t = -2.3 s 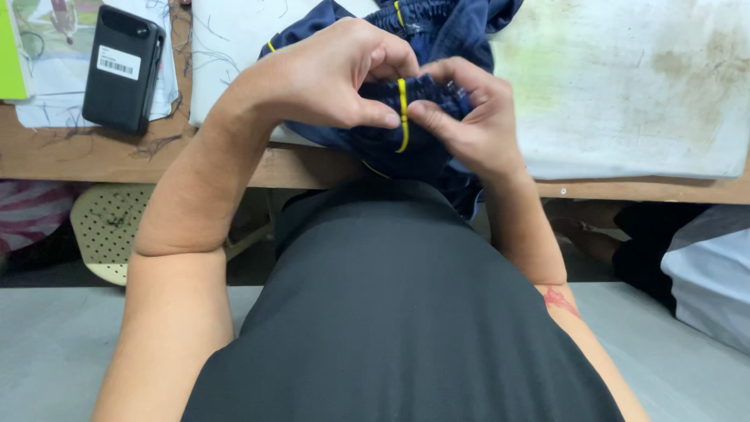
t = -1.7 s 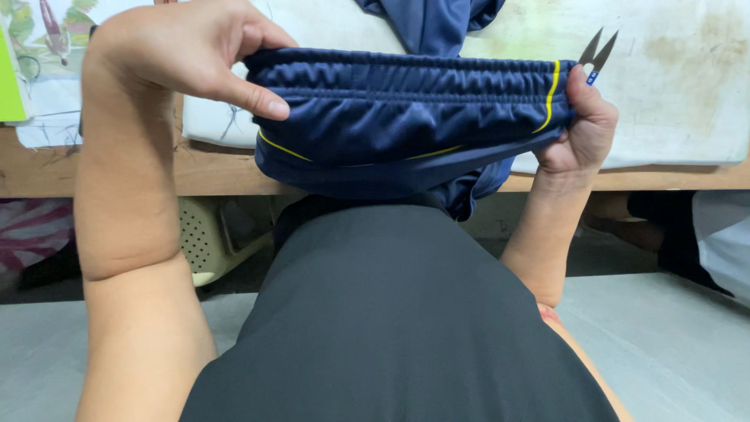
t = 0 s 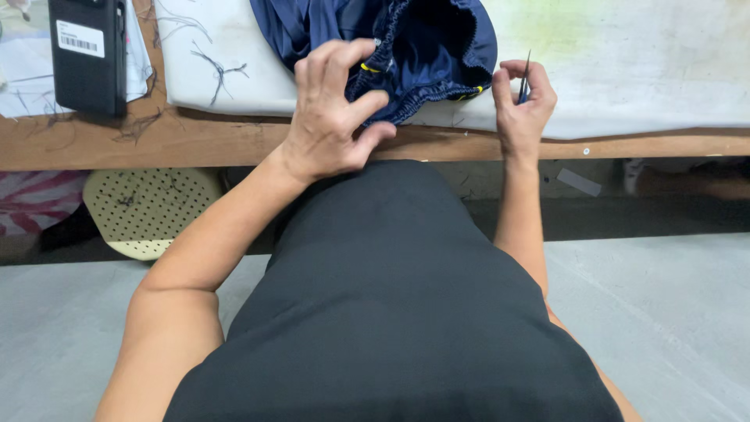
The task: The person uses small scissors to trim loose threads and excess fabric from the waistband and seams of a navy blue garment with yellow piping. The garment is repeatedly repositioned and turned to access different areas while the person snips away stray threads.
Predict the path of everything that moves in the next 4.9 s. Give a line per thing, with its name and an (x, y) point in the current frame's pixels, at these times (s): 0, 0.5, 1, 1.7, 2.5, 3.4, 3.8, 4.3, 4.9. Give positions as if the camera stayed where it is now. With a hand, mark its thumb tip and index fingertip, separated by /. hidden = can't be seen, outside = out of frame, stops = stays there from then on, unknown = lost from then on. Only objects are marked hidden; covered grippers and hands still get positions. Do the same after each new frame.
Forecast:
navy blue garment with yellow piping: (393, 53) (427, 61) (434, 52) (448, 87) (448, 91) (462, 78) stops
small blue-handled thread snips: (524, 84) (621, 67) (529, 23) (517, 45) (513, 42) (522, 28) (545, 11) (526, 30) (521, 29)
left hand: (387, 130)/(380, 95) outside/(391, 15) (419, 23)/outside (465, 51)/(472, 44) (478, 36)/(481, 36) (481, 26)/(486, 30) (477, 18)/(486, 22) (481, 19)/(488, 27) (487, 17)/(493, 27)
right hand: (494, 63)/(503, 58) (594, 65)/(580, 74) outside (506, 47)/(519, 48) (486, 43)/(507, 29) (514, 30)/(526, 42) (540, 12)/(540, 33) (505, 41)/(536, 39) (507, 42)/(537, 36)

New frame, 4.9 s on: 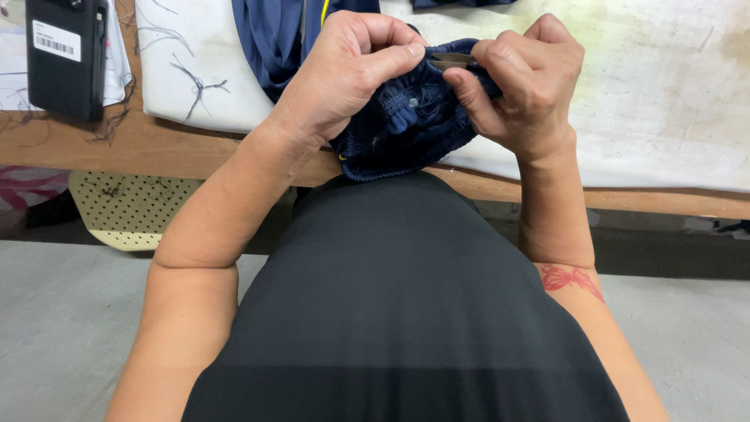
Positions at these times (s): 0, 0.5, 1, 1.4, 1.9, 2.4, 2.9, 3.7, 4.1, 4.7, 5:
navy blue garment with yellow piping: (398, 105) (401, 105) (406, 103) (394, 115) (404, 130) (398, 90) (388, 99) (383, 97) (388, 97) (406, 112) (394, 126)
small blue-handled thread snips: (459, 61) (495, 62) (600, 33) (455, 104) (474, 50) (511, 37) (435, 59) (425, 47) (434, 50) (493, 59) (480, 41)
left hand: (421, 47)/(429, 57) (423, 52)/(429, 61) (420, 41)/(424, 49) (415, 67)/(434, 50) (438, 88)/(423, 63) (394, 39)/(385, 38) (404, 40)/(395, 34) (406, 33)/(396, 28) (412, 27)/(404, 21) (415, 75)/(400, 20) (401, 120)/(428, 60)
right hand: (444, 73)/(476, 69) (459, 61)/(472, 60) outside (426, 97)/(454, 72) (447, 73)/(448, 73) (501, 32)/(490, 32) (428, 63)/(454, 74) (426, 50)/(456, 64) (428, 55)/(458, 64) (462, 65)/(482, 30) (467, 63)/(456, 69)

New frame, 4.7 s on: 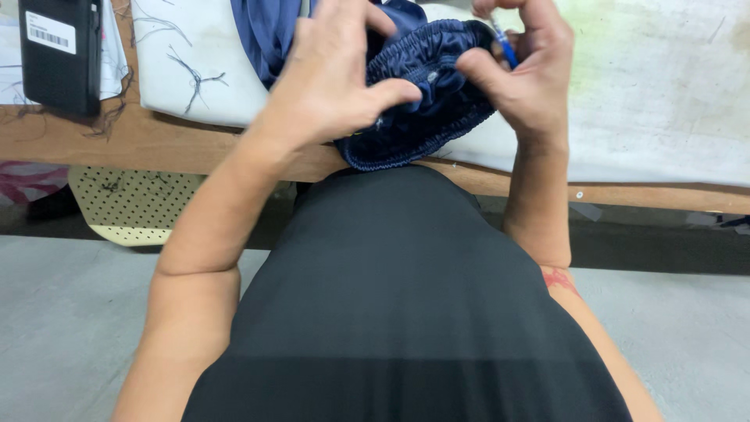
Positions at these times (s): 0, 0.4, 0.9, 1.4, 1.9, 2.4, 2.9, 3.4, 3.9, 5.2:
navy blue garment with yellow piping: (410, 100) (398, 114) (389, 117) (405, 96) (401, 95) (396, 104) (396, 110) (394, 116) stops
small blue-handled thread snips: (503, 42) (489, 23) (456, 101) (479, 78) (501, 56) (496, 37) (482, 83) (467, 73) (480, 70) (466, 79)
left hand: (420, 60)/(404, 0) (405, 108)/(434, 43) (415, 90)/(444, 47) (409, 110)/(440, 55) (386, 118)/(425, 27) (434, 80)/(425, 70) (434, 81)/(431, 76) (433, 94)/(429, 85) (431, 99)/(429, 88) (431, 100)/(429, 88)
right hand: (470, 50)/(491, 12) (475, 47)/(463, 54) (461, 86)/(449, 71) unknown

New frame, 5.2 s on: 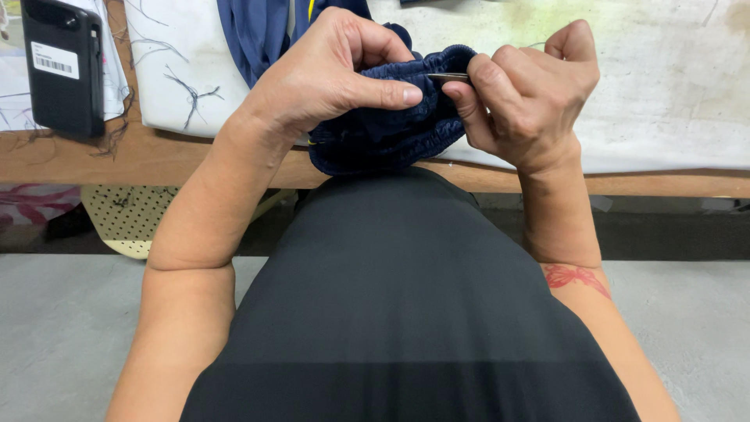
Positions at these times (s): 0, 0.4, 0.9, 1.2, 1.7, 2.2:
navy blue garment with yellow piping: (384, 123) (376, 119) (362, 104) (358, 119) (397, 135) (420, 112)
small blue-handled thread snips: (455, 77) (433, 74) (438, 70) (454, 82) (483, 70) (490, 74)
left hand: (418, 102)/(416, 90) (407, 90)/(414, 80) (384, 67)/(394, 60) (371, 75)/(379, 57) (436, 65)/(423, 61) (447, 28)/(439, 41)
right hand: (446, 81)/(477, 77) (419, 84)/(442, 58) (415, 74)/(424, 74) (411, 78)/(416, 86) (443, 75)/(438, 78) (482, 80)/(504, 82)

